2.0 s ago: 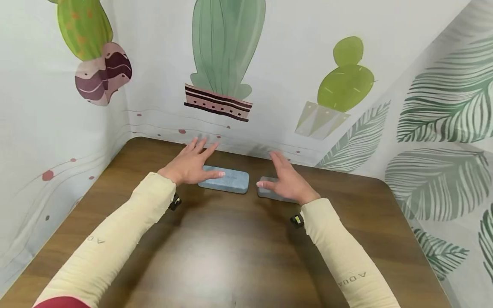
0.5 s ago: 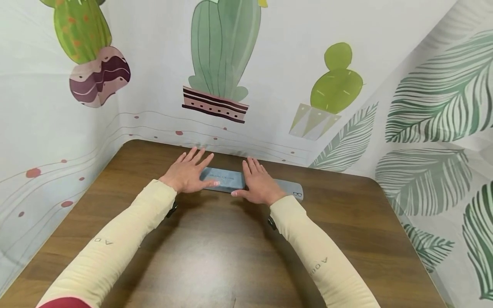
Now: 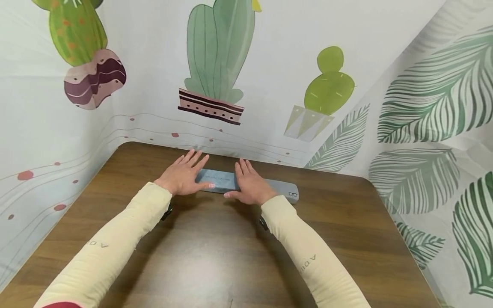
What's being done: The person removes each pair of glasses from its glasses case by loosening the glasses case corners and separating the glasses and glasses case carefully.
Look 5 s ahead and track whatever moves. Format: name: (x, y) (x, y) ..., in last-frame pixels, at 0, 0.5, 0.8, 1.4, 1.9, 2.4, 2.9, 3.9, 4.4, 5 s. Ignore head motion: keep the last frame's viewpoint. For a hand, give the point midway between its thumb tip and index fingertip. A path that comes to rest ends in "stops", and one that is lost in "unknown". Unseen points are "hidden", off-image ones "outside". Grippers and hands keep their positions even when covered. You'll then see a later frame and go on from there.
left hand: (211, 170) (210, 173) (208, 175) (204, 177) (203, 178) (203, 178) (203, 178) (202, 175) (202, 173) (202, 171)

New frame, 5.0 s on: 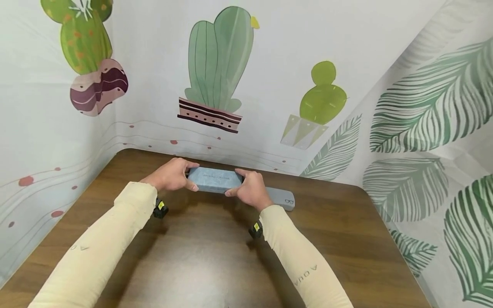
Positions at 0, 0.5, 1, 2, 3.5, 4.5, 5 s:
light blue glasses case: (215, 180) (215, 183) (217, 185) (216, 194) (211, 203) (210, 204) (209, 206)
left hand: (200, 177) (199, 180) (200, 182) (199, 192) (192, 201) stops
right hand: (231, 181) (232, 185) (234, 187) (235, 197) (229, 207) (228, 208) (227, 210)

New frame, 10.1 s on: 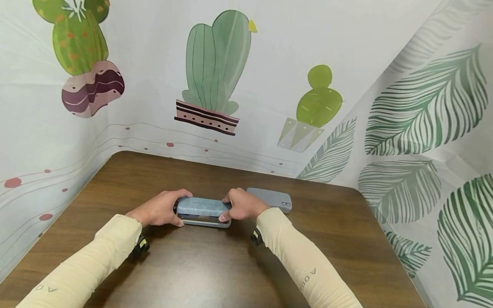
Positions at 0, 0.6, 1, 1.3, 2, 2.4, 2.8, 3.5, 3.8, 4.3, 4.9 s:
right hand: (222, 211) (222, 209) (222, 209) (223, 208) (224, 203) (223, 201) (221, 202) (210, 217) (206, 227) (202, 221) (204, 216)

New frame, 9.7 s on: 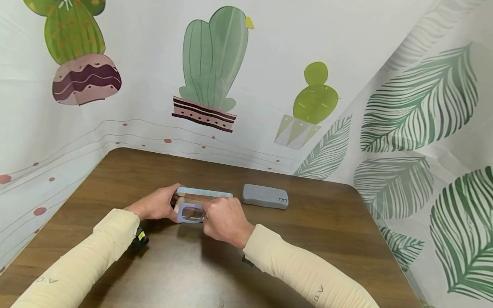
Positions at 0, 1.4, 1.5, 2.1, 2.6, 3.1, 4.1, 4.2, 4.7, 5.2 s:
blue-framed sunglasses: (203, 214) (198, 223) (198, 224) (197, 228) (196, 230) (196, 232) (195, 236) stops
right hand: (211, 216) (209, 225) (208, 226) (207, 229) (206, 231) (205, 231) (202, 234) stops

